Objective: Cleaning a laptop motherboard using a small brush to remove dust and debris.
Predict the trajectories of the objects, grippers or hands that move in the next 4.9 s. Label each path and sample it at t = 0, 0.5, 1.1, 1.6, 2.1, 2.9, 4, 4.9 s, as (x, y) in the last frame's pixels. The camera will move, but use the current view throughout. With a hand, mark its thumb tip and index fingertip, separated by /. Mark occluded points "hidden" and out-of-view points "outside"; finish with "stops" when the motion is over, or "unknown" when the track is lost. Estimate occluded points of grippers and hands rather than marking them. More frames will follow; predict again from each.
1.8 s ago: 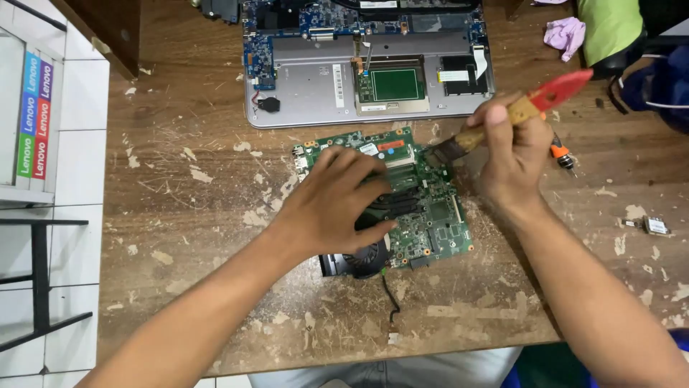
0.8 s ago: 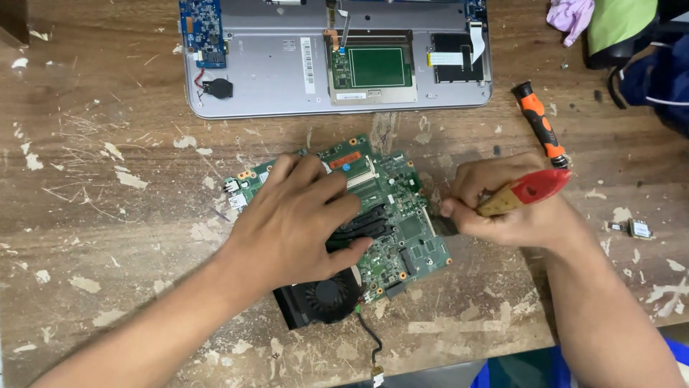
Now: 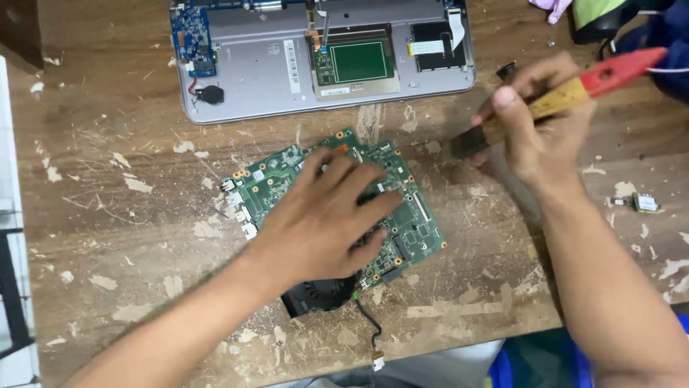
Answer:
small brush with red and yellow handle: (558, 100) (482, 130) (485, 135) (489, 147) (497, 159) (498, 168) (495, 179) (480, 162)
green laptop motherboard with fan: (334, 221) (338, 219) (341, 213) stops
left hand: (387, 225)/(398, 200) (414, 224)/(424, 210) (414, 227)/(414, 213) (412, 219)/(414, 211) (410, 205)/(408, 204) (412, 202)/(408, 202) (413, 204)/(405, 204) (403, 206)/(415, 196)
right hand: (499, 85)/(514, 94) (442, 169)/(440, 162) (446, 173)/(430, 169) (444, 185)/(442, 185) (448, 199)/(463, 197) (449, 201)/(468, 198) (439, 203)/(458, 209) (434, 192)/(451, 196)

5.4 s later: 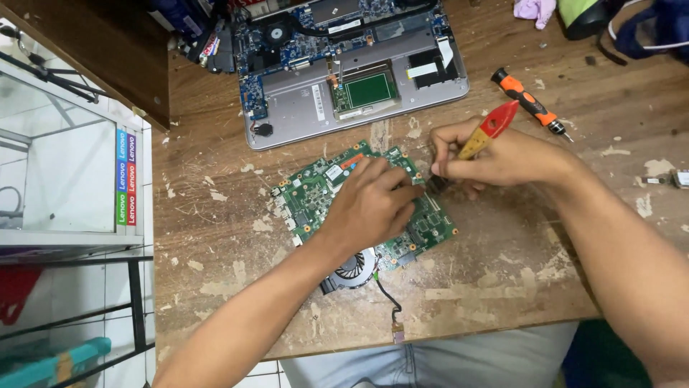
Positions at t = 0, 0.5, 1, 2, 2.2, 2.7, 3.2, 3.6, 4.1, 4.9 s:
small brush with red and yellow handle: (474, 145) (470, 157) (454, 155) (365, 174) (382, 183) (385, 182) (380, 185) (379, 189) (379, 195) (373, 198)
green laptop motherboard with fan: (364, 212) (362, 214) (360, 214) (285, 260) (277, 264) stops
left hand: (414, 200)/(420, 190) (410, 196)/(410, 202) (405, 199)/(407, 203) (324, 221)/(328, 211) (319, 223)/(324, 212) (325, 228)/(320, 231) (324, 229)/(319, 233) (326, 232)/(319, 236) (327, 234)/(321, 236) (325, 233)/(313, 231)
right hand: (435, 175)/(447, 175) (438, 183)/(439, 185) (425, 178)/(433, 182) (336, 197)/(343, 200) (352, 207)/(357, 212) (349, 205)/(351, 208) (347, 210)/(358, 222) (340, 209)/(341, 211) (341, 216)/(351, 222) (336, 218)/(342, 222)

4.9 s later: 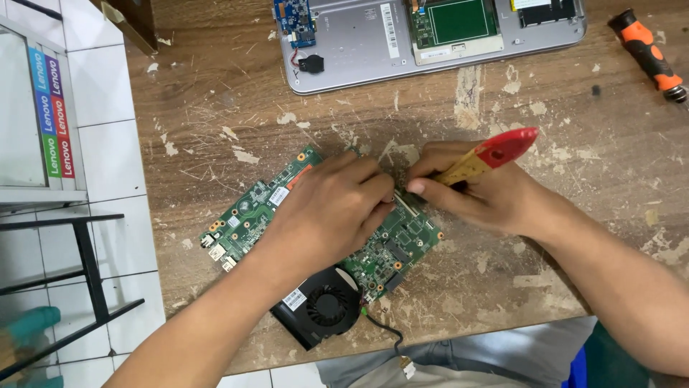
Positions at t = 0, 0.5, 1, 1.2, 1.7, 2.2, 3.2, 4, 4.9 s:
small brush with red and yellow handle: (466, 166) (466, 162) (459, 169) (467, 168) (463, 165) (479, 153) (471, 160) (466, 160) (449, 180)
green laptop motherboard with fan: (322, 240) (322, 240) (321, 240) (322, 239) (323, 238) (323, 238) (324, 239) (313, 241) (303, 242)
left hand: (388, 207)/(374, 205) (387, 207)/(374, 204) (386, 207)/(372, 203) (385, 207)/(374, 204) (394, 215)/(384, 197) (401, 219)/(390, 203) (404, 225)/(389, 212) (391, 229)/(383, 201) (375, 235)/(359, 217)
right hand: (413, 191)/(413, 194) (409, 185)/(416, 192) (405, 185)/(418, 197) (408, 187)/(422, 197) (407, 188)/(413, 196) (422, 177)/(429, 190) (415, 177)/(414, 180) (405, 185)/(402, 185) (407, 205)/(413, 218)

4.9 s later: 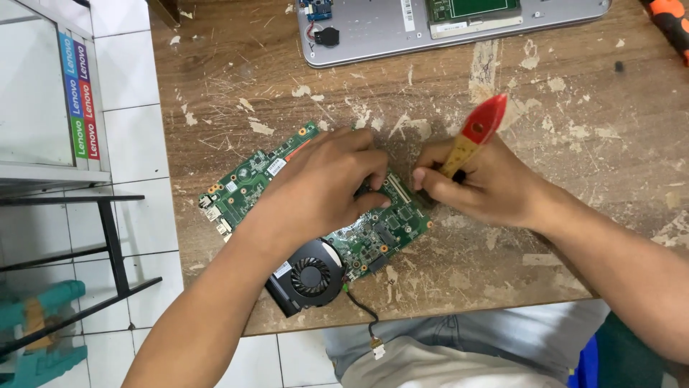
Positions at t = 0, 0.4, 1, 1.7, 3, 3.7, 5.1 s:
small brush with red and yellow handle: (461, 154) (472, 160) (455, 151) (459, 140) (462, 146) (451, 149) (459, 154)
left hand: (385, 209)/(370, 191) (384, 209)/(373, 186) (385, 209)/(373, 187) (383, 204)/(377, 184) (390, 194)/(379, 192) stops
right hand: (418, 179)/(423, 193) (413, 167)/(419, 179) (405, 166)/(408, 182) (410, 152)/(404, 174) (411, 155)/(425, 176) (407, 157)/(434, 184) (404, 159)/(405, 169)

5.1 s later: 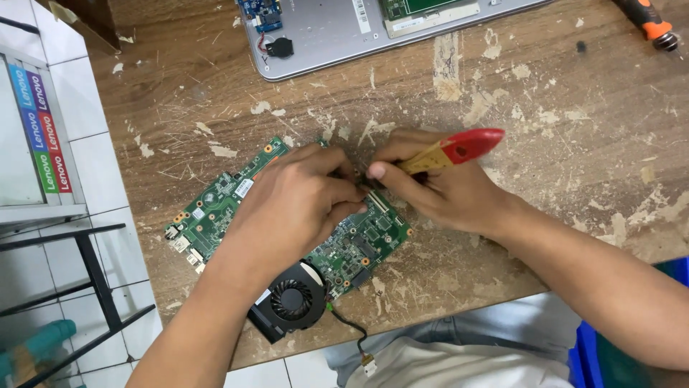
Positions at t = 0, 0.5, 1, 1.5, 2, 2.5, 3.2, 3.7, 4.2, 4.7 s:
small brush with red and yellow handle: (428, 160) (426, 154) (437, 151) (430, 149) (440, 156) (434, 154) (443, 153) (429, 151) (467, 111) (514, 84)
green laptop motherboard with fan: (289, 233) (288, 232) (289, 232) (290, 231) (291, 231) (293, 232) (297, 229) (290, 225) (336, 192) (390, 172)
left hand: (368, 207)/(356, 205) (368, 204)/(355, 206) (368, 206)/(354, 206) (368, 207)/(347, 202) (367, 206)/(347, 199) (363, 204)/(354, 193) (347, 181)/(329, 138) (340, 171)/(317, 136) (391, 138)/(370, 121) (449, 123)/(428, 100)
right hand: (372, 171)/(376, 180) (379, 171)/(382, 193) (379, 170)/(374, 180) (382, 173)/(383, 194) (381, 173)/(379, 185) (388, 171)/(394, 200) (387, 167)/(378, 179) (389, 171)/(383, 178) (428, 133)/(429, 144) (458, 104)/(465, 119)

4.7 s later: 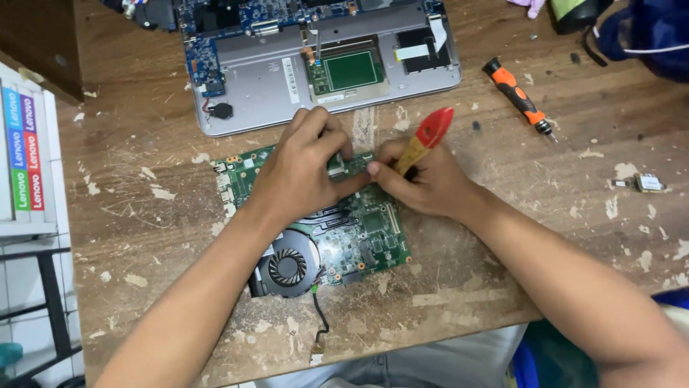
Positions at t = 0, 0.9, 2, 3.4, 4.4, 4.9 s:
small brush with red and yellow handle: (412, 154) (387, 167) (341, 192) (344, 214) (345, 197) (344, 188)
green laptop motherboard with fan: (312, 219) (282, 227) (224, 262) (219, 253) (217, 251) (214, 254)
left hand: (368, 179)/(346, 161) (332, 203)/(348, 206) (260, 206)/(283, 228) (285, 235)/(288, 215) (285, 238)/(283, 221) (286, 242)/(287, 227)
right hand: (367, 166)/(376, 179) (347, 186)/(357, 203) (293, 201)/(288, 205) (297, 218)/(303, 224) (298, 206)/(301, 213) (295, 198)/(299, 199)

